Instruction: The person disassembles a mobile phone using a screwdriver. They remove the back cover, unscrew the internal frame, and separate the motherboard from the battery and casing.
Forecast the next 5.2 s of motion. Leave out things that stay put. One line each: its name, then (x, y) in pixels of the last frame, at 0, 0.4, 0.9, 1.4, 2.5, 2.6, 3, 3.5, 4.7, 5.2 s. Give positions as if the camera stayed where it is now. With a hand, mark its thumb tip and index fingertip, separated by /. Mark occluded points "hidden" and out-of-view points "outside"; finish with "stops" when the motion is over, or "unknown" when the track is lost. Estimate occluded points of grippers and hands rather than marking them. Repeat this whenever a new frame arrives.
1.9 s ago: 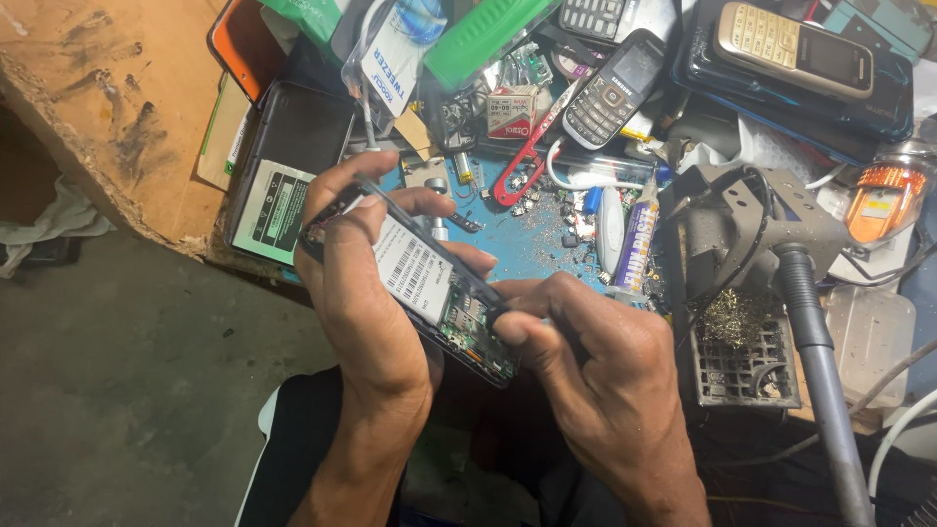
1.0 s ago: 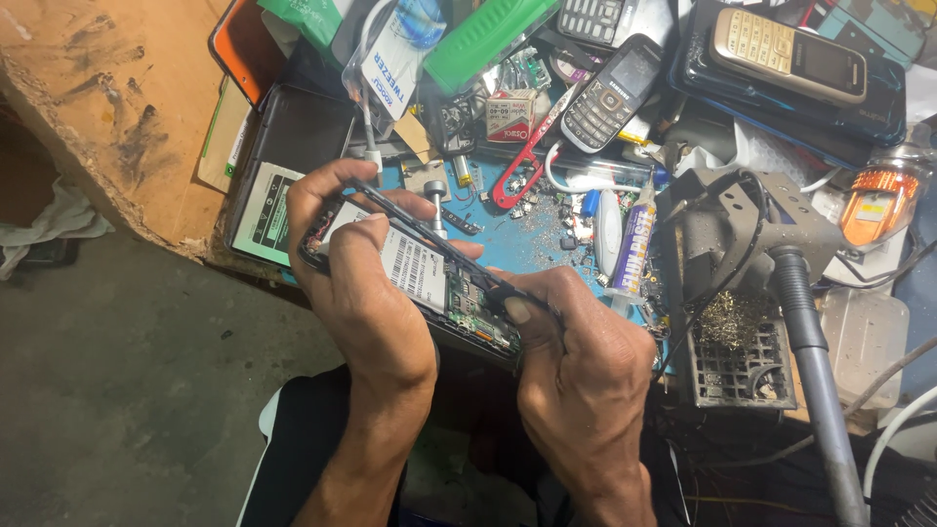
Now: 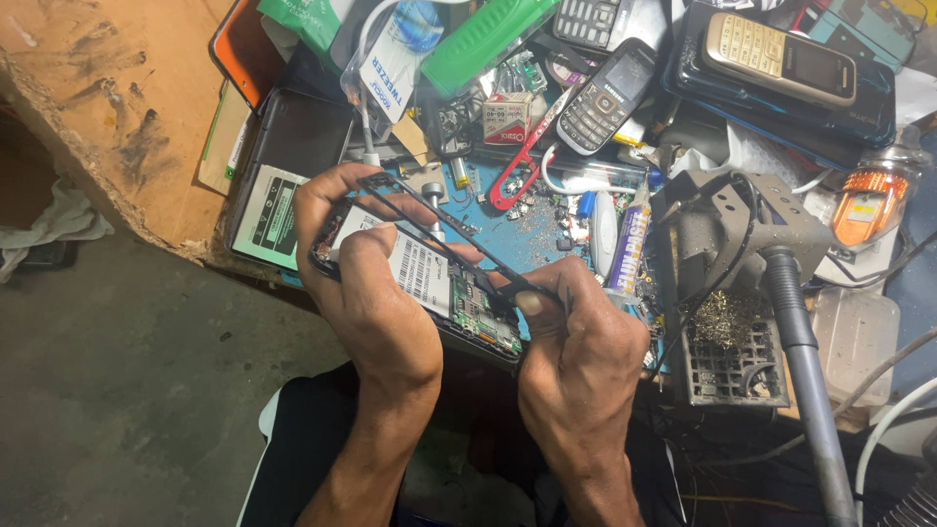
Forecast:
opened black smartphone with barcode label: (419, 275) (388, 266) (375, 269) (385, 270) (390, 269) (388, 269) (392, 273) (393, 276) (392, 277) (379, 267)
black plastic inner phone frame: (454, 246) (400, 260) (375, 273) (385, 276) (392, 275) (390, 275) (392, 277) (393, 280) (389, 281) (376, 272)
metal tweezers: hidden hidden (547, 317) (541, 353) (504, 311) (502, 310) (538, 338) (544, 325) hidden hidden
left hand: (370, 227)/(378, 167) (329, 212)/(360, 163) (314, 215)/(350, 170) (322, 216)/(361, 169) (342, 224)/(368, 175) (340, 223)/(367, 174) (337, 216)/(361, 165) (344, 217)/(367, 163) (344, 217)/(376, 158) (328, 203)/(380, 135)
right hand: (528, 280)/(524, 296) (486, 322)/(500, 300) (538, 337)/(528, 317) (509, 348)/(509, 327) (494, 318)/(502, 315) (490, 322)/(499, 316) (516, 344)/(517, 323) (535, 339)/(530, 312) (509, 320)/(515, 323) (523, 337)/(536, 318)

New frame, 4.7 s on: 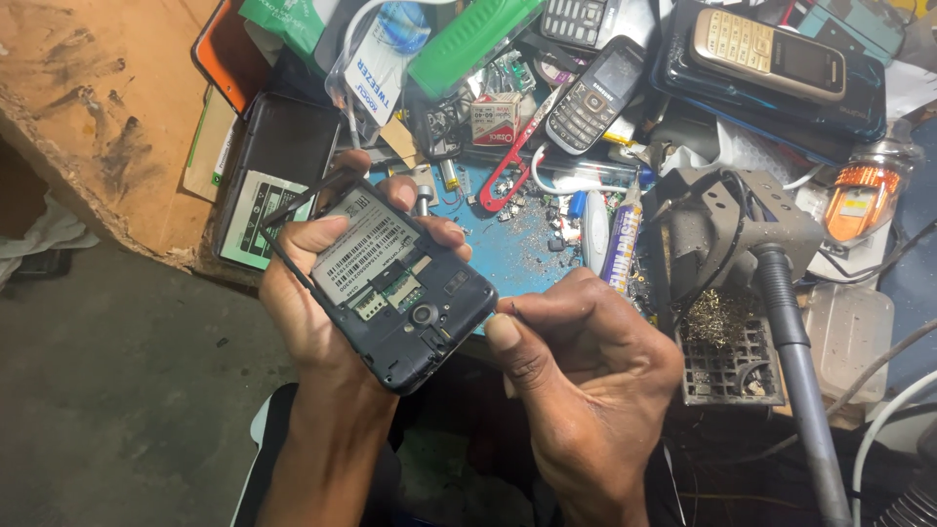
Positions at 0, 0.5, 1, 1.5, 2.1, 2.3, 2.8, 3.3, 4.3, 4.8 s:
opened black smartphone with barcode label: (384, 278) (368, 269) (367, 273) (360, 271) (383, 279) (389, 281) (381, 275) (380, 275) (390, 281) (367, 283)
black plastic inner phone frame: (381, 283) (365, 275) (364, 278) (358, 276) (380, 283) (386, 285) (378, 280) (377, 278) (387, 285) (363, 284)
left hand: (333, 219)/(364, 158) (314, 205)/(366, 136) (310, 208)/(362, 136) (305, 204)/(363, 139) (335, 211)/(381, 155) (347, 214)/(389, 154) (329, 209)/(386, 142) (330, 215)/(375, 141) (336, 214)/(393, 140) (302, 216)/(344, 145)
right hand: (500, 320)/(506, 323) (515, 337)/(527, 318) (484, 341)/(498, 324) (507, 339)/(529, 330) (519, 342)/(531, 320) (521, 353)/(534, 334) (511, 347)/(519, 340) (507, 333)/(522, 328) (517, 352)/(531, 339) (499, 348)/(510, 327)

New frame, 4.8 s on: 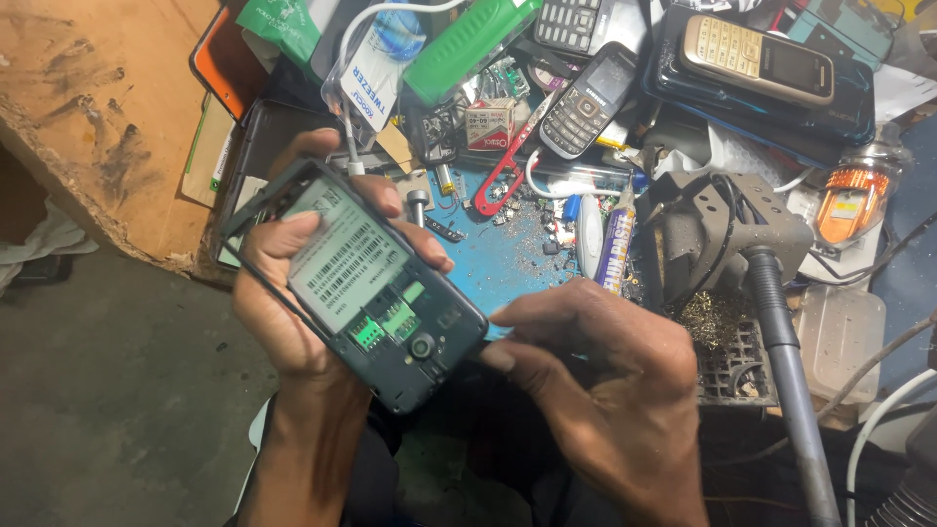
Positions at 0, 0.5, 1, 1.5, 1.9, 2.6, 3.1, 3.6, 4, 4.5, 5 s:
opened black smartphone with barcode label: (363, 284) (376, 272) (379, 270) (434, 262) (415, 229) (412, 256) (348, 195) (302, 154) (295, 162) (303, 169) (261, 151)
black plastic inner phone frame: (359, 285) (376, 272) (379, 270) (434, 262) (415, 229) (412, 256) (348, 195) (302, 154) (295, 162) (303, 169) (261, 151)
metal tweezers: hidden hidden (582, 305) (564, 389) (571, 408) (599, 316) (576, 286) (527, 263) (482, 190) (444, 156) (434, 166)
left hand: (298, 218)/(339, 148) (331, 232)/(341, 140) (300, 192)/(336, 133) (326, 197)/(395, 82) (351, 207)/(456, 161) (352, 255)/(416, 185) (275, 186)/(343, 102) (197, 147)/(294, 67) (192, 158)/(282, 66) (203, 171)/(275, 80) (150, 138)/(256, 60)
right hand: (493, 348)/(504, 327) (486, 322)/(503, 274) (538, 288)/(560, 277) (542, 298)/(530, 275) (577, 296)/(549, 282) (577, 308)/(548, 254) (534, 291)/(603, 241) (509, 299)/(516, 279) (481, 262)/(470, 211) (447, 265)/(434, 192) (465, 271)/(435, 207)

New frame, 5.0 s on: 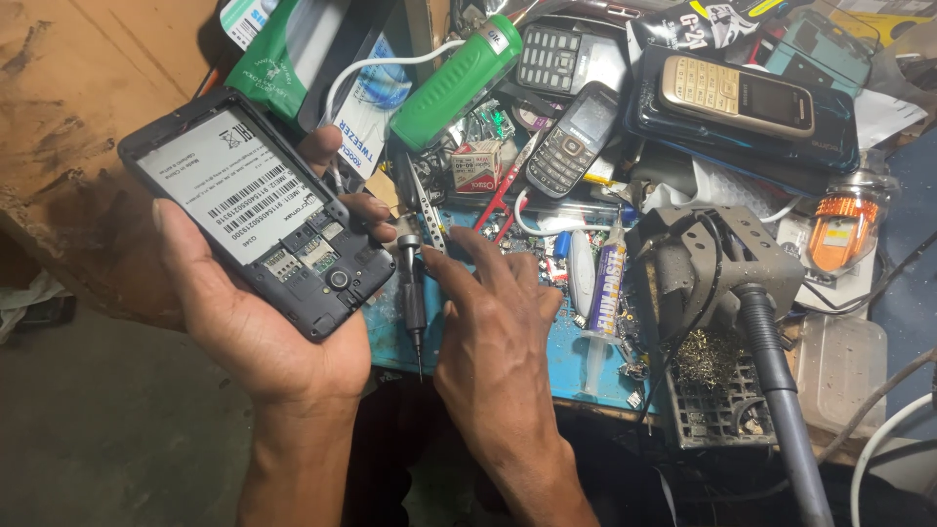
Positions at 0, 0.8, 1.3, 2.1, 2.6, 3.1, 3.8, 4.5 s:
opened black smartphone with barcode label: (258, 214) (293, 224) (367, 239) (499, 259) (442, 255) (456, 263) (444, 267) (441, 261)
black plastic inner phone frame: (258, 214) (293, 224) (367, 239) (499, 259) (442, 255) (456, 263) (444, 267) (441, 261)
grey precision screwdriver: (414, 297) (414, 319) (571, 272) (614, 266) (649, 302) (516, 300) (512, 316) (524, 317)
left hand: (151, 212)/(251, 129) (197, 212)/(290, 130) (278, 212)/(368, 150) (442, 237)/(526, 219) (396, 236)/(480, 206) (525, 312)/(512, 250) (507, 293)/(484, 239) (511, 288)/(484, 228)
right hand: (461, 313)/(429, 252) (395, 317)/(423, 263) (565, 273)/(560, 221) (551, 280)/(546, 257) (596, 324)/(573, 266) (524, 322)/(524, 297) (674, 475)/(691, 437) outside

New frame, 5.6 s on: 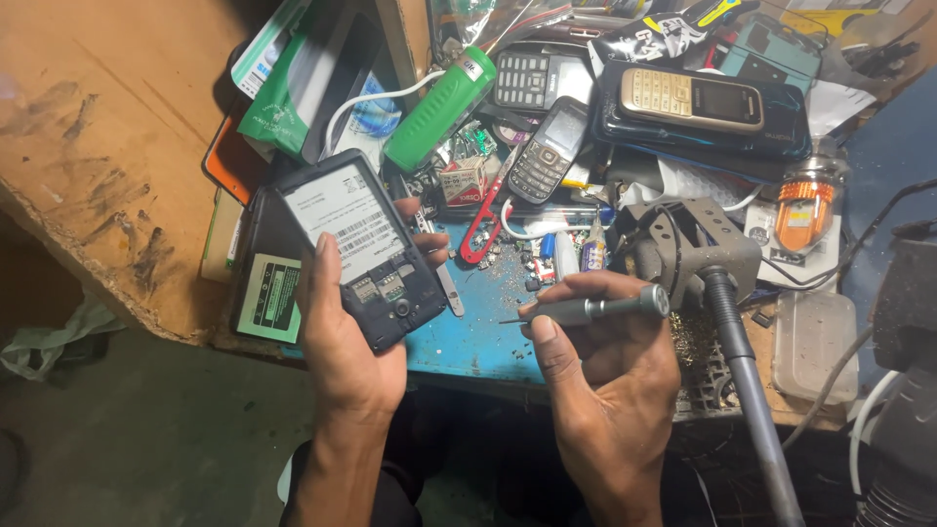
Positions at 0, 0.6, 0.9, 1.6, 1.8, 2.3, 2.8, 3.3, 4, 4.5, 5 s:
opened black smartphone with barcode label: (360, 249) (433, 265) (430, 265) (427, 267) (427, 267) (371, 248) (450, 284) (465, 305) (462, 308) (462, 310) (452, 318)
black plastic inner phone frame: (360, 249) (433, 265) (430, 265) (427, 267) (427, 267) (371, 248) (450, 284) (465, 305) (462, 308) (462, 310) (452, 318)
grey precision screwdriver: (589, 309) (575, 318) (559, 324) (553, 326) (551, 327) (590, 334) (550, 336) (547, 332) (578, 308) (577, 329) (558, 331)
left hand: (318, 235)/(372, 192) (382, 251)/(416, 191) (381, 254)/(417, 197) (382, 259)/(403, 197) (384, 257)/(412, 204) (307, 256)/(365, 186) (401, 273)/(393, 220) (481, 296)/(478, 252) (485, 299)/(486, 274) stops
right hand: (539, 321)/(572, 280) (530, 327)/(615, 276) (516, 333)/(590, 288) (514, 333)/(584, 294) (515, 335)/(581, 296) (548, 333)/(620, 275) (504, 341)/(537, 291) (502, 324)/(525, 281) (568, 321)/(546, 274) (550, 338)/(524, 289) (511, 340)/(530, 288)

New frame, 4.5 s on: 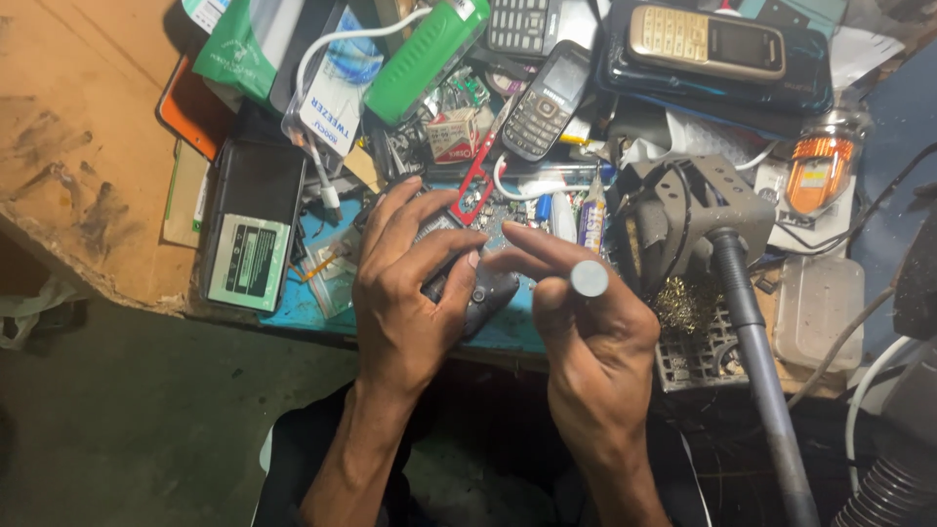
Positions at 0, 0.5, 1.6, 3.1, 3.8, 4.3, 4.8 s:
opened black smartphone with barcode label: (447, 263) (434, 275) (427, 260) stops
black plastic inner phone frame: (447, 263) (434, 275) (427, 260) stops
grey precision screwdriver: (577, 283) (554, 287) (548, 282) (537, 274) (533, 275) stops
left hand: (471, 259)/(475, 235) (471, 257)/(475, 236) (484, 258)/(480, 244) (533, 292)/(526, 257) (530, 291)/(521, 253) (526, 293)/(523, 254) (517, 277)/(512, 252)
right hand: (546, 292)/(516, 240) (502, 297)/(523, 240) (502, 273)/(519, 255) (546, 264)/(528, 241) (550, 258)/(531, 246) (547, 263)/(524, 241) (557, 255)/(531, 244)

